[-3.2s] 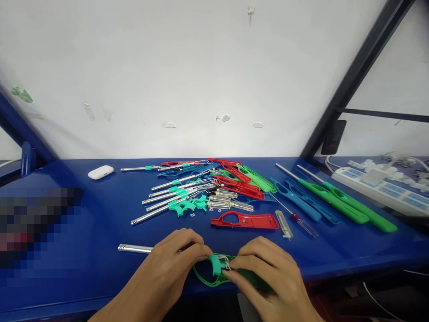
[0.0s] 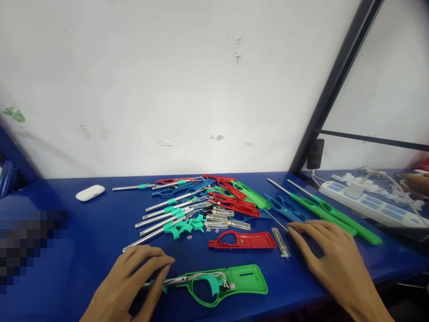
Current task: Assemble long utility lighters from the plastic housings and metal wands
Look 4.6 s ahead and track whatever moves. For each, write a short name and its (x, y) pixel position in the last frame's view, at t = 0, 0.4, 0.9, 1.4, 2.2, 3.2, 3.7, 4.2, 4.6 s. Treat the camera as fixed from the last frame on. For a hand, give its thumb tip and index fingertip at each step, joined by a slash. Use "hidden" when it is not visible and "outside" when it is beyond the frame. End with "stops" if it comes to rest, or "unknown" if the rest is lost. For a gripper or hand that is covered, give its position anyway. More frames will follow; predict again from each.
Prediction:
clear plastic fuel tank: (239, 225) (239, 225) (238, 225) (241, 217) (237, 217) (205, 241) (208, 241) (206, 246) (203, 250)
small white plastic clip: (189, 237) (189, 237) hidden hidden hidden (185, 240) (183, 239) (187, 251) (185, 260)
right hand: (291, 233)/(288, 227) (256, 235)/(250, 233) (237, 222)/(236, 224) (243, 214)/(242, 218) (234, 220)/(229, 218) (202, 245)/(200, 258) (207, 245)/(202, 255) (205, 246)/(192, 258) (213, 250)/(193, 245)

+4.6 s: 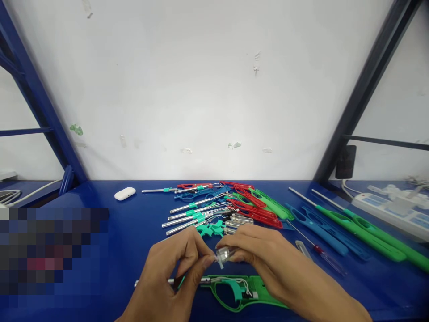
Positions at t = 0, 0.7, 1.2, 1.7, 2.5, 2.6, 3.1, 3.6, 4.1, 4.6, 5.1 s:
clear plastic fuel tank: (227, 253) (226, 253) (224, 256) (226, 250) (230, 263) (231, 265) (241, 257) (266, 242) (244, 257) (252, 302) (262, 297)
left hand: (206, 249)/(176, 278) (196, 253)/(169, 287) (191, 266)/(169, 315) (203, 248)/(207, 245) (204, 259)/(237, 261) (203, 261)/(237, 263) (217, 259)/(230, 254) (229, 279)/(246, 276) (226, 283)/(237, 293) (222, 286)/(235, 287) (222, 282)/(236, 288)
right hand: (237, 255)/(217, 247) (237, 248)/(219, 255) (230, 248)/(219, 258) (230, 248)/(219, 263) (231, 254)/(242, 285) (229, 253)/(245, 284) (229, 266)/(238, 282) (257, 261)/(269, 257) (255, 270)/(252, 276) (247, 276)/(245, 291) (254, 281)/(253, 292)

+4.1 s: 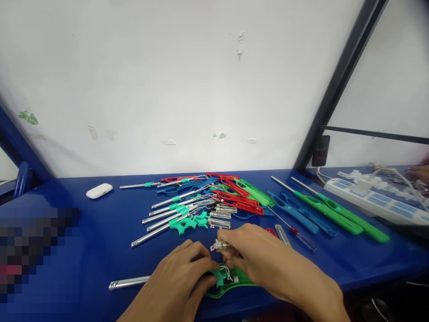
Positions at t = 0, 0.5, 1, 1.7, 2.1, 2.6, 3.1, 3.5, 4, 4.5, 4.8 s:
clear plastic fuel tank: (226, 247) (233, 288) (243, 281) (231, 289) (233, 288) (247, 259) (236, 242) (251, 246) (254, 272) (255, 276) (255, 279)
left hand: (208, 273)/(219, 281) (205, 276)/(218, 275) (205, 273)/(219, 276) (205, 267)/(216, 277) (207, 267)/(218, 276) (212, 258)/(219, 268) (210, 259)/(218, 272) (211, 259)/(219, 258) (205, 273)/(215, 284) (205, 274)/(223, 284) (200, 278)/(224, 275)
right hand: (237, 257)/(233, 264) (229, 264)/(227, 278) (236, 268)/(235, 278) (227, 269)/(228, 281) (230, 263)/(231, 279) (232, 255)/(236, 266) (236, 239)/(232, 250) (235, 248)/(232, 249) (235, 284)/(240, 286) (236, 277)/(245, 293) (236, 276)/(244, 292)

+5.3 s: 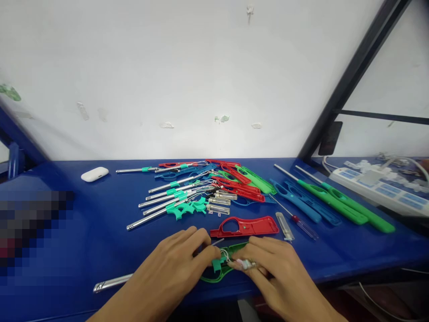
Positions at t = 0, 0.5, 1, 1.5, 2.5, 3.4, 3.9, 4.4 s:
clear plastic fuel tank: (251, 265) (253, 259) (255, 257) (258, 260) (260, 269) (260, 273) stops
left hand: (194, 258)/(221, 253) (195, 261)/(221, 256) (197, 262)/(224, 262) (204, 262)/(224, 263) (207, 262)/(226, 270) (205, 266)/(228, 253) (197, 257)/(218, 260) (216, 247)/(223, 257)
right hand: (237, 260)/(236, 274) (239, 257)/(235, 264) (238, 252)/(236, 261) (237, 256)/(234, 263) (240, 262)/(234, 270) (241, 266)/(229, 271) (238, 270)/(233, 279) (239, 269)/(230, 275)

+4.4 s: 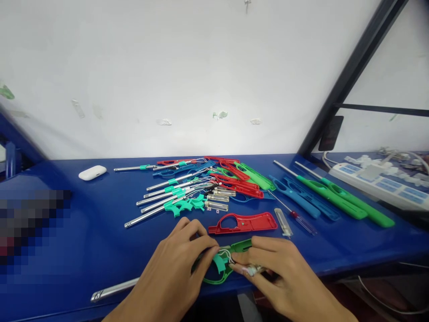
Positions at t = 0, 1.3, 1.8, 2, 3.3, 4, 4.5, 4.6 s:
clear plastic fuel tank: (258, 270) (242, 245) (242, 245) (242, 242) (241, 249) (244, 247) (241, 253) (241, 252)
left hand: (213, 244)/(220, 253) (214, 245)/(225, 252) (212, 249)/(232, 242) (214, 245)/(231, 242) (218, 250)/(229, 256) (220, 247)/(227, 252) (216, 253)/(226, 262) (217, 253)/(227, 261)
right hand: (236, 264)/(227, 271) (238, 247)/(226, 247) (236, 246)/(224, 244) (238, 245)/(228, 242) (237, 251)/(224, 243) (237, 252)/(231, 245) (236, 254)/(232, 255) (236, 254)/(233, 255)

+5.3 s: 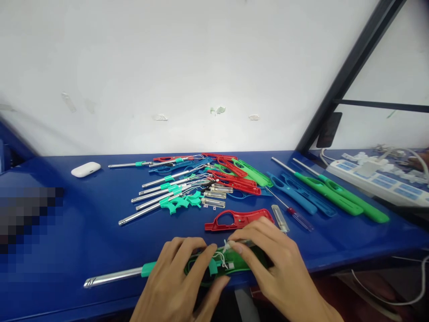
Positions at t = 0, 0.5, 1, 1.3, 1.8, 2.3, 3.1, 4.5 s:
left hand: (214, 270)/(218, 250) (213, 269)/(217, 252) (217, 270)/(213, 243) (216, 272)/(211, 238) (215, 269)/(210, 232) (215, 269)/(212, 240) (215, 270)/(222, 256) (215, 263)/(220, 266)
right hand: (235, 243)/(230, 247) (236, 244)/(229, 251) (237, 245)/(228, 252) (237, 245)/(228, 251) (238, 244)/(230, 251) (237, 245)/(229, 252) (234, 251)/(224, 252) (240, 254)/(226, 255)

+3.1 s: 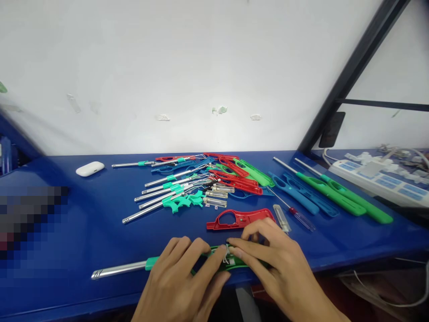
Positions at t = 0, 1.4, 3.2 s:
left hand: (217, 267)/(224, 255) (217, 261)/(222, 264) (217, 261)/(223, 252)
right hand: (235, 249)/(226, 251) (242, 253)/(228, 254) (287, 214)/(276, 208)

